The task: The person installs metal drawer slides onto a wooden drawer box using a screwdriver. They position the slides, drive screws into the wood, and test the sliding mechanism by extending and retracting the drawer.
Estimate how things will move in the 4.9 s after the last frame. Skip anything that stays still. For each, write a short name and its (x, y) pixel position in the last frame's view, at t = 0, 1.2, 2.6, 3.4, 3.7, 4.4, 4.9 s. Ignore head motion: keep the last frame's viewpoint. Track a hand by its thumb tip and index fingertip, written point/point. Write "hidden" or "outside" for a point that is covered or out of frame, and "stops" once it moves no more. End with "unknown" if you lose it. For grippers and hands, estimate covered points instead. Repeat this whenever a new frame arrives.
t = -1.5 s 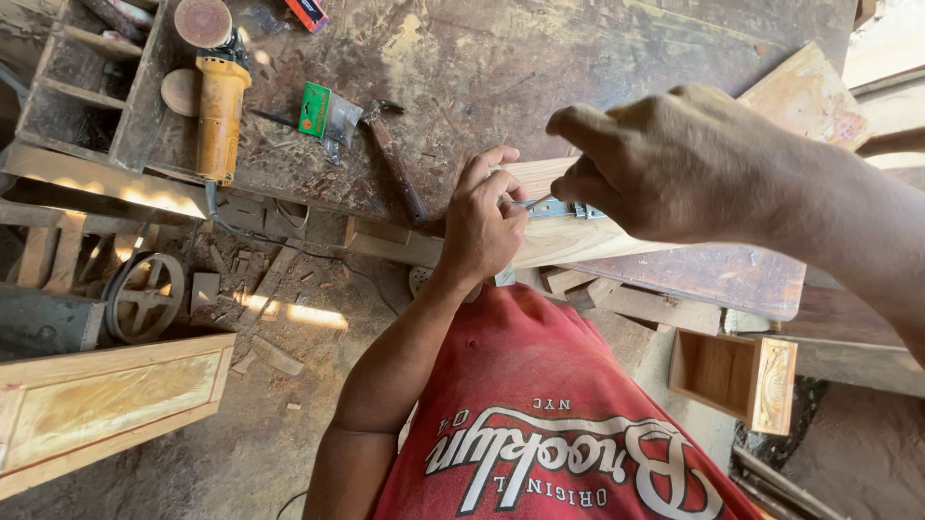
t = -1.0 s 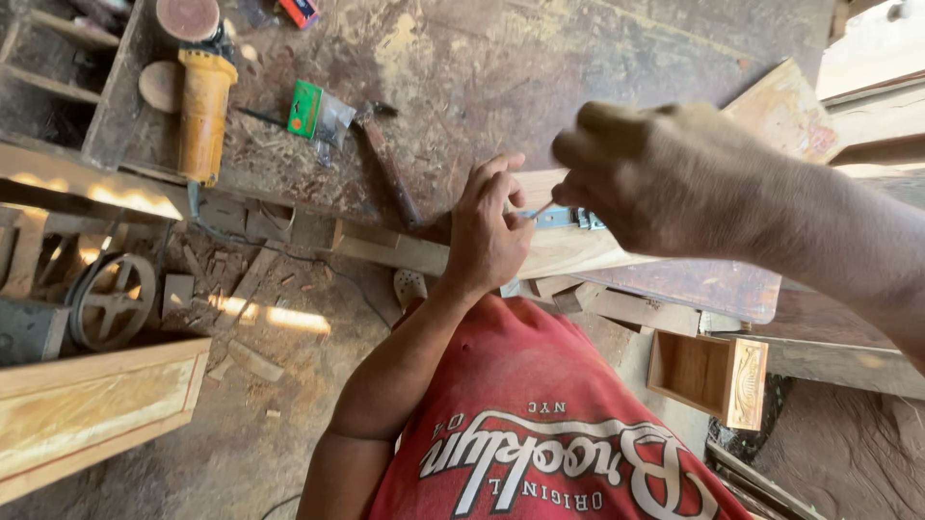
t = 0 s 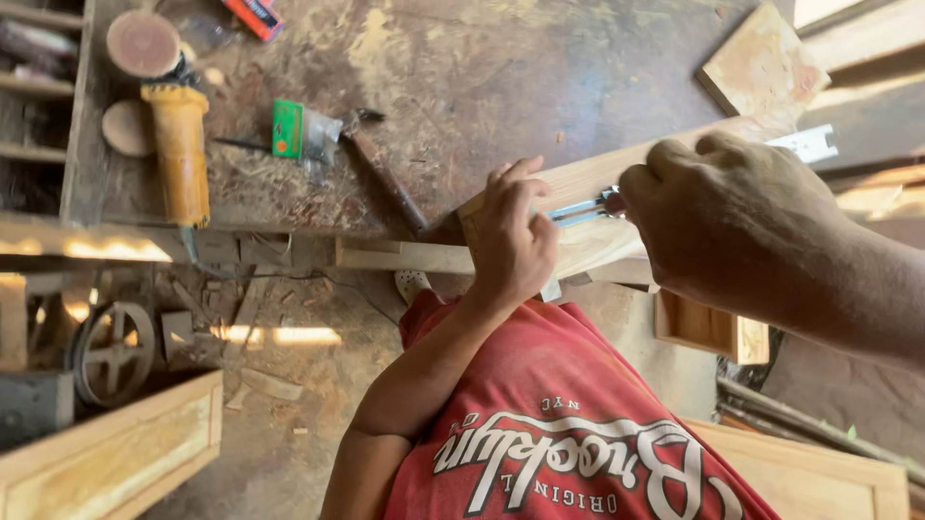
wooden drawer box: (622, 202) (639, 215) (638, 241) (643, 238) (630, 242) (638, 242) (639, 242)
telescopic metal drawer slide: (708, 173) (691, 208) (683, 231) (679, 229) (682, 227) (680, 226) (672, 230)
left hand: (539, 210)/(545, 196) (522, 266)/(508, 234) (507, 264)/(465, 221) (515, 265)/(488, 225) (503, 264)/(482, 222) (508, 266)/(484, 225) (513, 264)/(485, 224)
right hand: (638, 218)/(643, 198) (766, 211)/(760, 178) (753, 230)/(750, 195) (757, 227)/(746, 194) (841, 194)/(851, 156) (779, 224)/(786, 184) (773, 223)/(782, 183)

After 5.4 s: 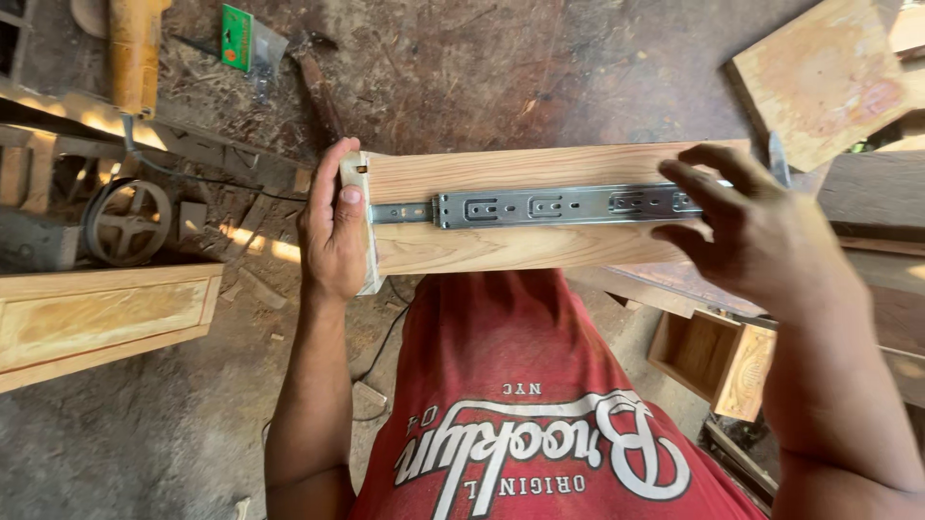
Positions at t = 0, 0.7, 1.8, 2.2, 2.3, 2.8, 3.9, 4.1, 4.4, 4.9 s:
wooden drawer box: (549, 211) (542, 211) (532, 179) (537, 178) (546, 168) stops
telescopic metal drawer slide: (596, 205) (594, 209) (481, 185) (527, 172) (538, 163) (746, 152) (793, 138) (799, 138) (800, 135) outside
left hand: (351, 187)/(345, 146) (358, 190)/(341, 147) (335, 157)/(342, 114) (340, 151)/(344, 108) (344, 148)/(347, 107) (342, 148)/(320, 96) (529, 167)/(525, 152) (533, 158)/(528, 152) (535, 154)/(535, 154) (534, 161)/(533, 164)
right hand: (652, 230)/(667, 164) (649, 230)/(656, 180) (525, 199)/(501, 162) (470, 248)/(459, 158) (490, 229)/(469, 150) (747, 165)/(734, 134) (774, 154)/(768, 109) (773, 154)/(766, 108) (783, 154)/(774, 107) (881, 173)/(887, 150)

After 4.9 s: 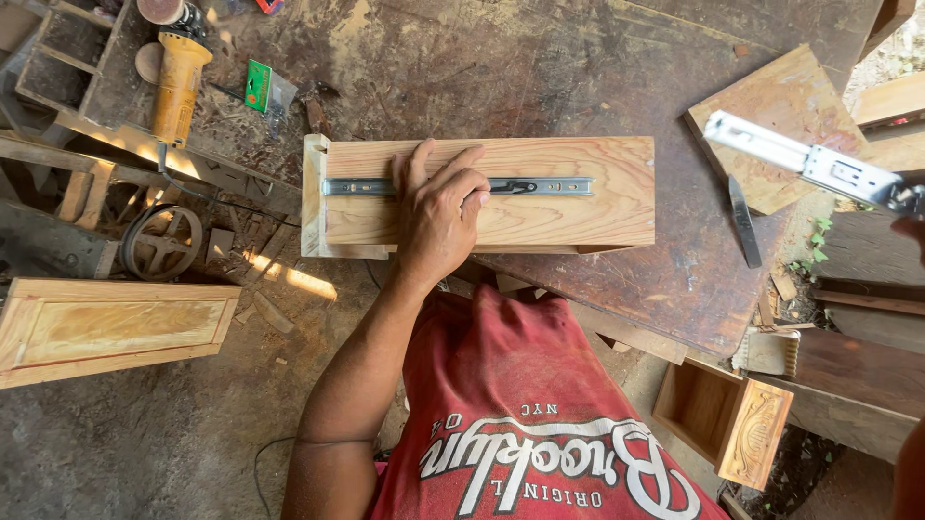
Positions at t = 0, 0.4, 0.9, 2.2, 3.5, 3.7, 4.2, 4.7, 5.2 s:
wooden drawer box: (484, 195) (471, 213) (476, 195) (476, 195) (476, 195) (476, 195) (497, 206) stops
telescopic metal drawer slide: (889, 191) (685, 248) (657, 261) (666, 264) stops
red-handled screwdriver: hidden hidden hidden (703, 384) (609, 303) (656, 257) (623, 177) (612, 161) (610, 156)
left hand: (482, 192)/(480, 193) (477, 205)/(470, 200) (223, 165)/(221, 156) (245, 179)/(242, 172) (503, 271)/(508, 258) (530, 240)/(533, 232) (569, 192)/(576, 186) (564, 190)/(572, 185) (561, 190)/(565, 187)
right hand: (829, 218)/(834, 196) (684, 258)/(700, 249) (674, 262)/(703, 252) (751, 390)/(761, 376) (668, 321)/(682, 311) (711, 281)/(734, 254) (620, 181)/(639, 159) (607, 170)/(621, 138) (610, 171)/(623, 134)

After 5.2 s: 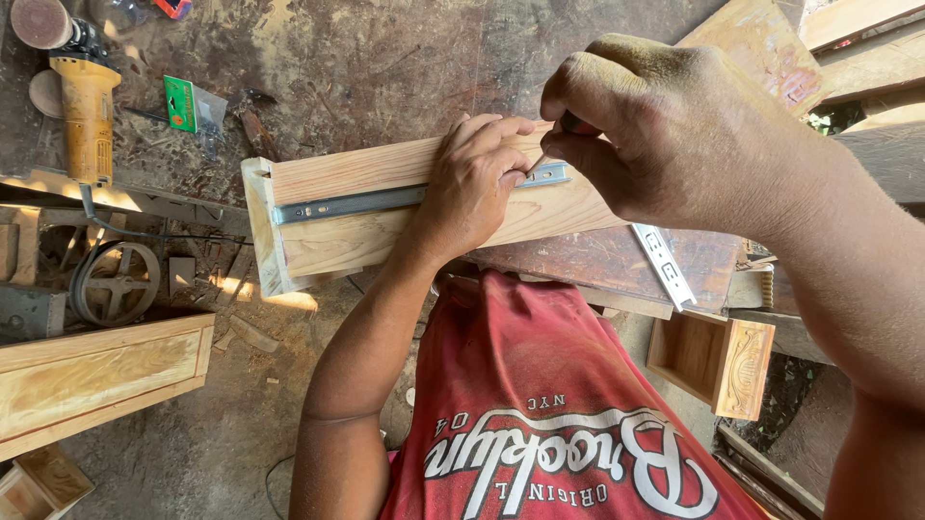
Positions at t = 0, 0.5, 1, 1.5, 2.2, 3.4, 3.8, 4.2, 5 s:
red-handled screwdriver: (556, 142) (552, 147) (536, 162) (521, 175) (528, 165) (526, 157) (514, 169) (510, 169) (521, 176)
left hand: (518, 176)/(521, 173) (518, 175)/(522, 173) (516, 172)/(525, 163) (512, 165)/(518, 165) (504, 156)/(519, 152) (496, 150)/(522, 148) (490, 152)/(523, 147) (490, 151)/(523, 146) (503, 153)/(530, 151)
right hand: (559, 157)/(566, 116) (556, 166)/(562, 125) (548, 182)/(502, 146) (527, 178)/(512, 110) (525, 167)/(545, 126) (519, 159)/(540, 118) (505, 175)/(528, 155) (514, 164)/(523, 134) (520, 179)/(539, 136)

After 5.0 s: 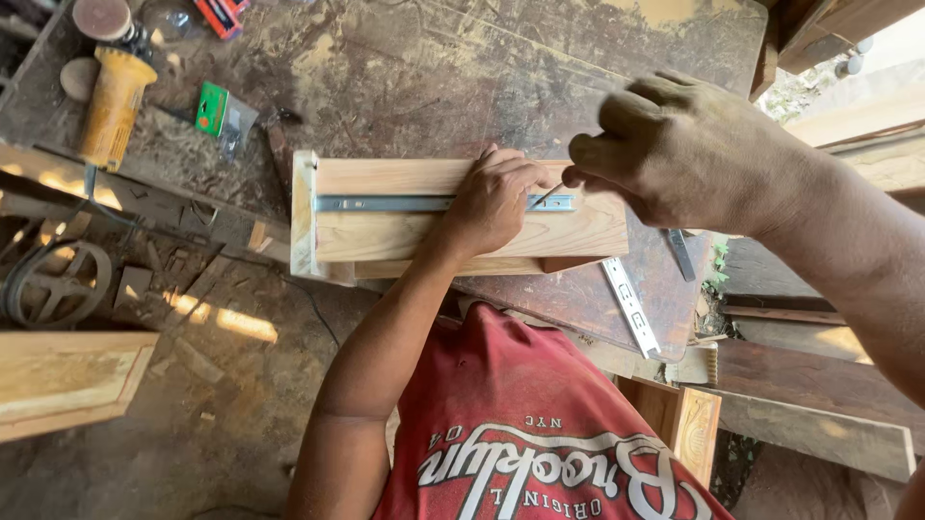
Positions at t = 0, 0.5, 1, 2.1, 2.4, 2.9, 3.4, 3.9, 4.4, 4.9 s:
wooden drawer box: (462, 214) (465, 206) (464, 206) (452, 211) (455, 205) (462, 207) (456, 213) (448, 210) (428, 203) (460, 211)
red-handled screwdriver: (571, 179) (571, 179) (578, 173) (537, 172) (552, 168) (542, 165) (532, 169) (552, 174) (593, 168) (599, 164)
left hand: (521, 181)/(544, 183) (522, 177)/(543, 176) (517, 175)/(543, 171) (539, 259)/(522, 181) (543, 258)/(528, 182) (533, 248)/(534, 184) (519, 219)/(534, 185) (524, 224)/(532, 189) (529, 229)/(529, 190) (534, 239)/(542, 198)
right hand: (572, 180)/(588, 149) (587, 174)/(600, 151) (594, 162)/(615, 131) (591, 165)/(598, 131) (598, 171)/(603, 147) (589, 151)/(598, 137) (593, 156)/(608, 130) (648, 169)/(633, 156) (680, 192)/(679, 173) (659, 189)/(685, 196)

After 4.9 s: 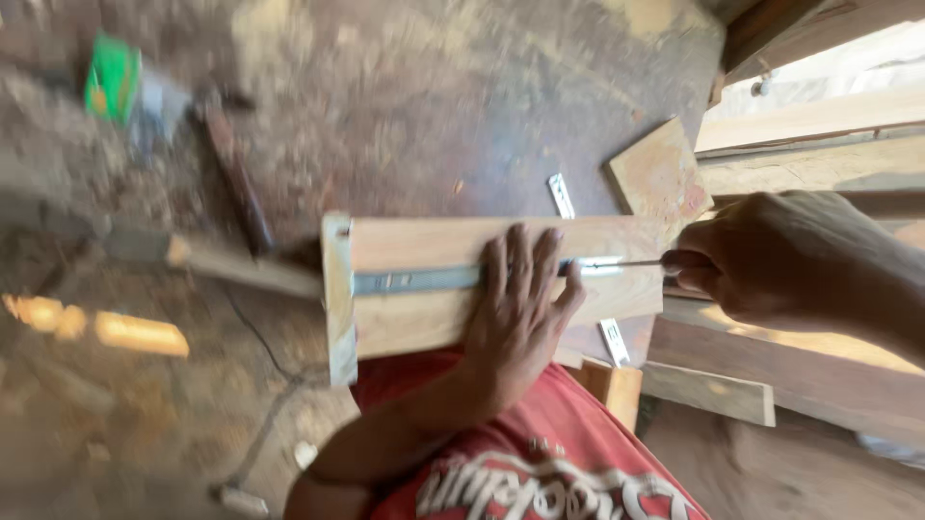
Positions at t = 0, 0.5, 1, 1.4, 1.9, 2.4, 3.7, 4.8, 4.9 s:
wooden drawer box: (494, 285) (513, 309) (516, 373) (516, 373) (496, 354) (460, 326) (473, 317) (490, 285) (493, 289)
telescopic metal drawer slide: (604, 321) (604, 321) (602, 325) (621, 343) (779, 377) (780, 361) (641, 395) (480, 320) (487, 320)
red-handled screwdriver: (671, 263) (643, 280) (621, 291) (621, 291) (621, 291) (621, 291) (621, 291) hidden hidden
left hand: (555, 303)/(566, 260) (523, 332)/(573, 290) (505, 483)/(525, 458) (508, 486)/(523, 466) (529, 323)/(541, 302) (541, 313)/(557, 274) (338, 301)/(332, 294) (301, 229)/(323, 188) (306, 254)/(304, 192)
right hand: (690, 268)/(705, 271) (620, 275)/(623, 280) (546, 303)/(559, 282) (574, 307)/(586, 287) (683, 331)/(682, 293) (681, 311)/(670, 274) (580, 298)/(564, 274) (487, 289)/(470, 261) (496, 288)/(477, 259)

